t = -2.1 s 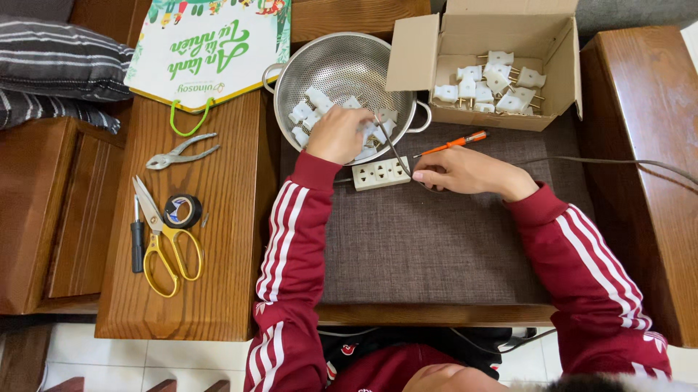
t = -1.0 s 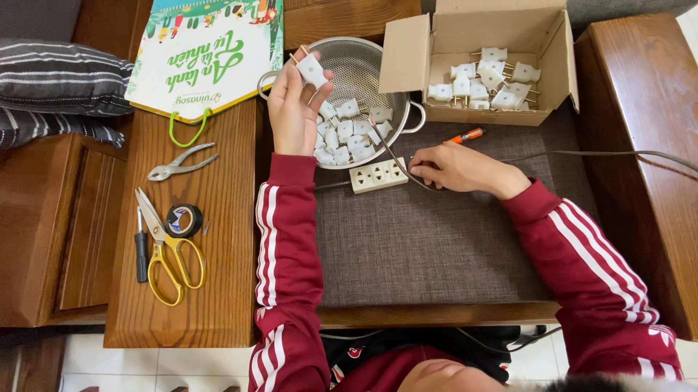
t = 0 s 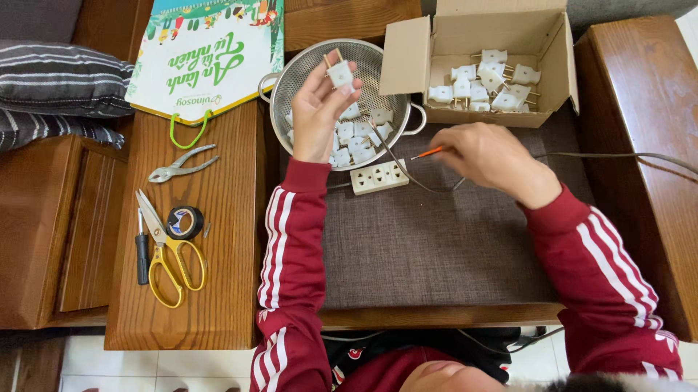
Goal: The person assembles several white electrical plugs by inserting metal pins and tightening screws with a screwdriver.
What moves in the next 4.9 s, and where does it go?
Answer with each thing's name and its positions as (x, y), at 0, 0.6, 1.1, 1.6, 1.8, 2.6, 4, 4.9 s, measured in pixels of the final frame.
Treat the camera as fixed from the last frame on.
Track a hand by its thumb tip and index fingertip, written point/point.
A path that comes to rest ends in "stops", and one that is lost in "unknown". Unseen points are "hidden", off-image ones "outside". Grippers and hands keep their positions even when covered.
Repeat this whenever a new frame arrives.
orange tester screwdriver: (441, 148) (462, 132) (448, 80) (441, 93) (441, 93) (439, 99) (443, 97) (446, 90)
white two-pin plug: (340, 74) (353, 77) (375, 84) (387, 87) (388, 87) (390, 85) (387, 83) (344, 103)
left hand: (350, 87)/(335, 53) (358, 88)/(350, 52) (370, 87)/(382, 70) (377, 88)/(393, 73) (380, 90)/(390, 72) (391, 94)/(385, 79) (389, 97)/(381, 78) (351, 108)/(349, 87)
right hand: (437, 157)/(435, 149) (496, 133)/(481, 132) (455, 85)/(453, 75) (451, 92)/(451, 93) (447, 93)/(449, 90) (451, 98)/(454, 111) (454, 96)/(448, 103) (452, 97)/(452, 89)

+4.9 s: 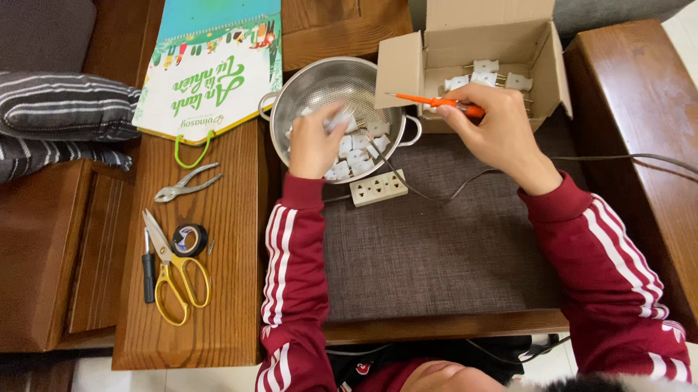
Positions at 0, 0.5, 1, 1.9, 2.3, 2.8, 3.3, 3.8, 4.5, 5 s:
orange tester screwdriver: (436, 102) (436, 106) (432, 110) (431, 110) (431, 110) (430, 111) (426, 113) (424, 114) (423, 115) (431, 103)
white two-pin plug: hidden hidden (353, 135) (360, 106) (357, 106) (364, 106) (366, 106) (367, 107) (369, 107) (366, 101)
left hand: (347, 124)/(344, 104) (356, 159)/(354, 140) (360, 145)/(359, 123) (363, 114)/(358, 90) (358, 108)/(359, 85) (365, 108)/(355, 91) (362, 107)/(357, 88) (362, 111)/(360, 89) (364, 112)/(362, 90) (366, 111)/(357, 81)
right hand: (442, 109)/(441, 102) (440, 112)/(441, 101) (439, 114)/(436, 107) (437, 115)/(436, 107) (435, 115)/(436, 106) (434, 114)/(434, 106) (431, 119)/(431, 108) (432, 119)/(428, 111) (429, 119)/(428, 110) (438, 110)/(433, 99)

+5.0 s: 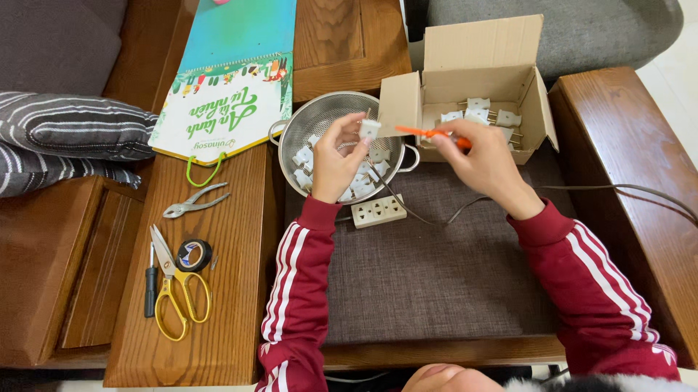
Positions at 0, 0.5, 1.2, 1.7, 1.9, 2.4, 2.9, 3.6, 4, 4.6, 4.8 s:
white two-pin plug: (370, 130) (370, 124) (364, 125) (381, 130) (379, 130) (379, 130) (381, 130) stops
left hand: (370, 139)/(362, 112) (372, 135)/(358, 105) (359, 129)/(366, 112) (368, 130)/(377, 120) (369, 132)/(376, 119) (367, 132)/(381, 126) (373, 131)/(379, 123) (380, 138)/(377, 126) stops
right hand: (435, 140)/(431, 130) (440, 135)/(436, 127) (446, 126)/(442, 118) (431, 140)/(428, 130) (433, 135)/(433, 131) (433, 137)/(434, 132) (434, 137)/(432, 135) (432, 140)/(432, 132) (439, 136)/(446, 118) (444, 136)/(462, 112) (466, 124)/(454, 127)

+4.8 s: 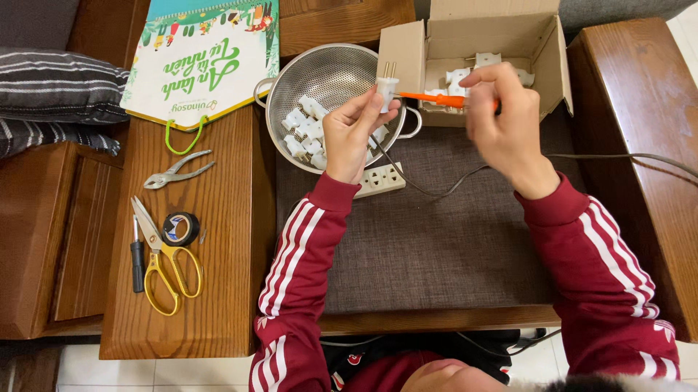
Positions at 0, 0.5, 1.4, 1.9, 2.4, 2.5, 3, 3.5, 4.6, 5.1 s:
orange tester screwdriver: (444, 99) (441, 99) (439, 102) (444, 101) (500, 64) (523, 46) (519, 49) (501, 58) (476, 89) (457, 125)
white two-pin plug: (386, 91) (385, 93) (386, 94) (390, 96) (402, 103) (419, 112) (449, 155) (445, 159) (431, 127) (391, 107)
left hand: (379, 99)/(381, 84) (379, 99)/(384, 89) (377, 97)/(385, 91) (378, 99)/(390, 94) (390, 105)/(402, 97) (407, 118)/(416, 106) (452, 164)/(455, 153) (438, 163)/(445, 148) (433, 130)/(431, 114) (387, 107)/(373, 103)
right hand: (480, 85)/(465, 89) (456, 96)/(476, 76) (458, 99)/(462, 87) (463, 93)/(466, 88) (540, 55)/(531, 56) (567, 36)/(562, 45) (561, 40)/(553, 49) (537, 45)/(533, 56) (492, 76)/(489, 86) (465, 120)/(466, 122)

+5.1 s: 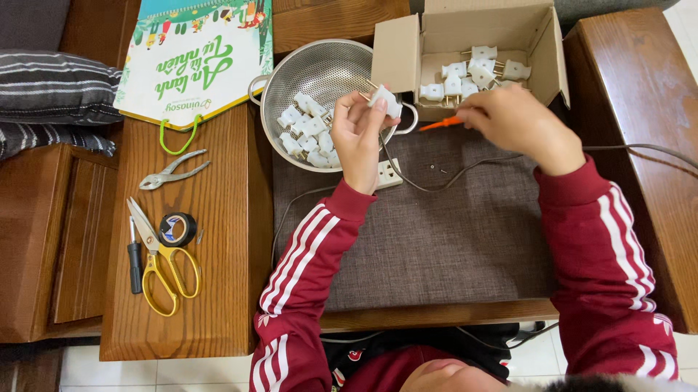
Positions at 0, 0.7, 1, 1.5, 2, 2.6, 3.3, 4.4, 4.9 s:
orange tester screwdriver: (453, 120) (449, 134) stops
white two-pin plug: (385, 102) (411, 113) (421, 118) (424, 121) (428, 128) (427, 116) stops
left hand: (381, 103)/(366, 99) (412, 110)/(398, 102) (416, 117)/(408, 110) (421, 119)/(418, 111) (427, 124)/(422, 113) (426, 124)/(422, 102) (432, 128)/(427, 106) stops
right hand: (460, 114)/(461, 116) (430, 118)/(421, 92) (421, 131)/(416, 103) (423, 133)/(422, 112) (426, 134)/(423, 113) (428, 121)/(428, 101) (425, 121)/(430, 105) (429, 120)/(431, 111) (437, 118)/(425, 105)

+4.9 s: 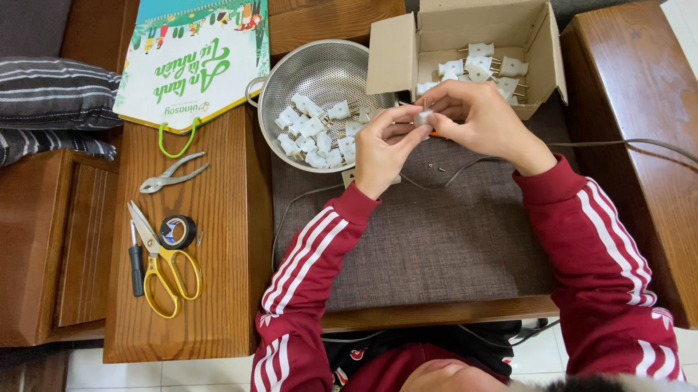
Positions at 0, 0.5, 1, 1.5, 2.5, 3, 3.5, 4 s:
white two-pin plug: (423, 120) (421, 122) (428, 125) (426, 138) (405, 156) stops
left hand: (429, 126)/(420, 106) (428, 126)/(419, 108) (424, 130)/(423, 111) (430, 146)/(431, 129) (460, 178)/(457, 185) (473, 188)/(468, 193) (487, 215)/(500, 212) (463, 228)/(459, 234)
right hand: (433, 117)/(421, 103) (431, 119)/(422, 109) (448, 119)/(429, 112) (439, 135)/(434, 132) (440, 138)/(439, 134) (445, 144)/(443, 140) (439, 140)/(444, 138) (388, 177)/(385, 172)

